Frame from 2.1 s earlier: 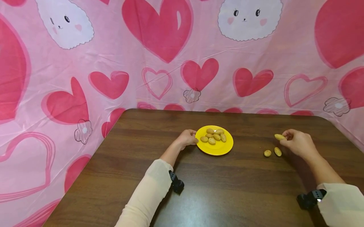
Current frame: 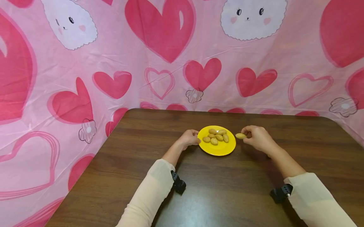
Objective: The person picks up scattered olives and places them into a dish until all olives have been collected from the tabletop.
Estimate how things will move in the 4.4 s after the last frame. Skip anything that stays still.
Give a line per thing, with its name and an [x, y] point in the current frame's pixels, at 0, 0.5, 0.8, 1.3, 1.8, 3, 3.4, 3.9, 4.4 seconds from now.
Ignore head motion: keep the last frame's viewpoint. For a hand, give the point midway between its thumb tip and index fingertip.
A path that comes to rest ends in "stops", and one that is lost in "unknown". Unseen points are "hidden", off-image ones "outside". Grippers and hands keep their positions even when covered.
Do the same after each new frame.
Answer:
yellow-green olive: [241, 136] [233, 139] [227, 141] [224, 142] stops
right hand: [245, 138] [236, 140] [230, 142] [228, 143] [226, 144] [235, 141] [243, 140] [256, 140] [268, 143]

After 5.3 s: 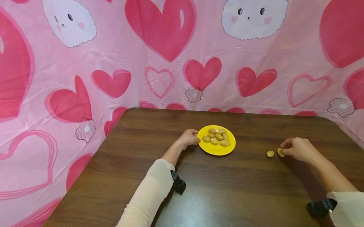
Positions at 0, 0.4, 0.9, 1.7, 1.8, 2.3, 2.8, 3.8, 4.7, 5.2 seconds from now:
yellow-green olive: [281, 152] [280, 152] [280, 152] [276, 146] [275, 145] [269, 143] [257, 141] [240, 139] [221, 140] [212, 145]
right hand: [284, 152] [283, 153] [283, 153] [278, 148] [277, 147] [270, 144] [259, 142] [241, 141] [222, 142] [212, 146]

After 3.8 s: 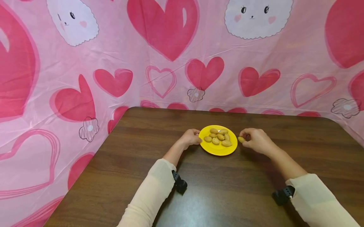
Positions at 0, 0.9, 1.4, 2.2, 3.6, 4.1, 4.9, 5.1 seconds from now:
yellow-green olive: [242, 139] [222, 141] [213, 145] stops
right hand: [243, 141] [223, 142] [214, 146] [209, 147] [216, 146] [233, 144] [259, 146] [265, 148]

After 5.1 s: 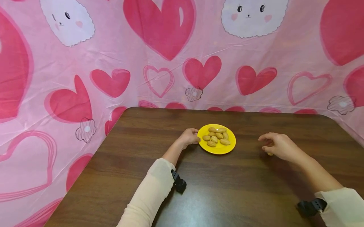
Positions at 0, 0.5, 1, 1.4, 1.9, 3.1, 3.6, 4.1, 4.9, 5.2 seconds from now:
yellow-green olive: [270, 153] [270, 153] [270, 152] [270, 153] [268, 151] [242, 145] [232, 143] [222, 144] [220, 146] [219, 146]
right hand: [263, 146] [270, 148] [274, 154] [273, 155] [272, 154] [245, 147] [235, 145] [224, 146] [222, 148] [222, 148]

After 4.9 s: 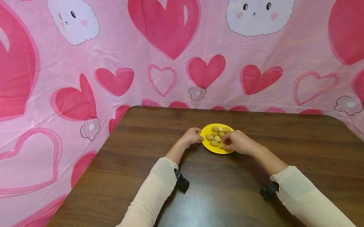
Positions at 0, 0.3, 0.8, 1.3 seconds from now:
right hand: [225, 148] [225, 148] [226, 148] [232, 145]

